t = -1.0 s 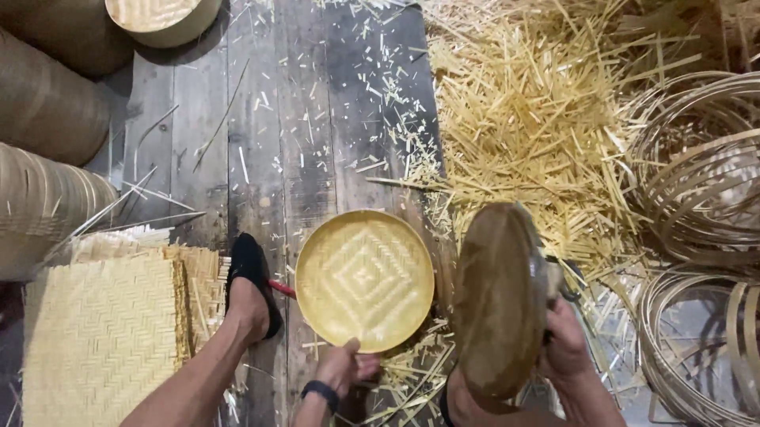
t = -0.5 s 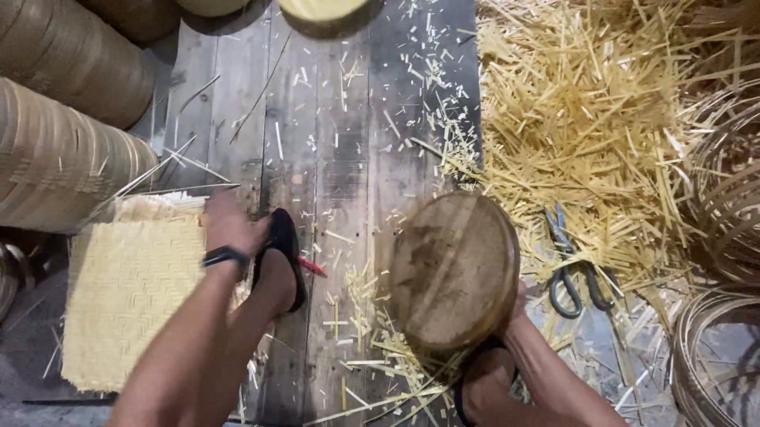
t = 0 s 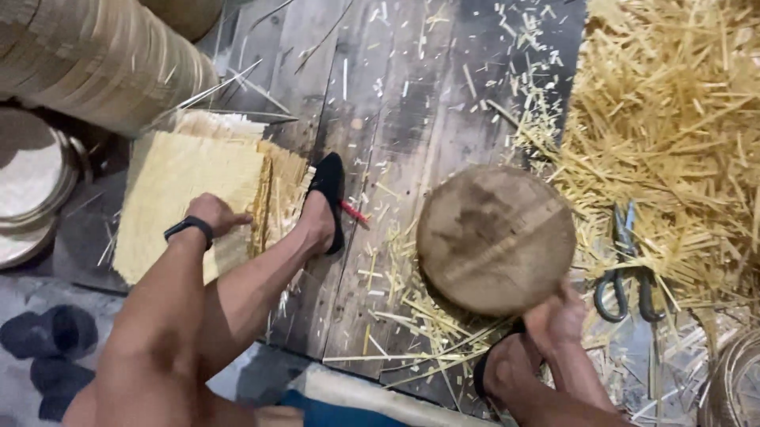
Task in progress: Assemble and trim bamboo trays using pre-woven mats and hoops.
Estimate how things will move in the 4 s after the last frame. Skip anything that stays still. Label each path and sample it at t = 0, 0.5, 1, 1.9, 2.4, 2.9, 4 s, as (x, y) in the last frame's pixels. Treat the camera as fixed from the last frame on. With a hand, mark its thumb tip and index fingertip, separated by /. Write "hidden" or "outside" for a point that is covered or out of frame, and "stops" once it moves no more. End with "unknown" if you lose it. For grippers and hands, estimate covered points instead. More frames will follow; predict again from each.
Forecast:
round wooden block: (496, 240) (456, 205) (456, 205) (456, 205) hidden hidden hidden
square woven bamboo mat: (188, 202) (257, 113) (478, 210) (512, 231) (452, 206) (444, 201) (479, 199)
left hand: (251, 220)/(221, 226) (296, 183)/(281, 162) (415, 229)/(394, 206) (471, 291)/(476, 285) (387, 218)/(370, 215) (384, 208)/(363, 203) (401, 157)/(364, 127)
right hand: (554, 274)/(535, 261) (563, 251)/(550, 249) (535, 238)/(538, 228) (456, 259)/(462, 222) (465, 256)/(474, 217) outside unknown

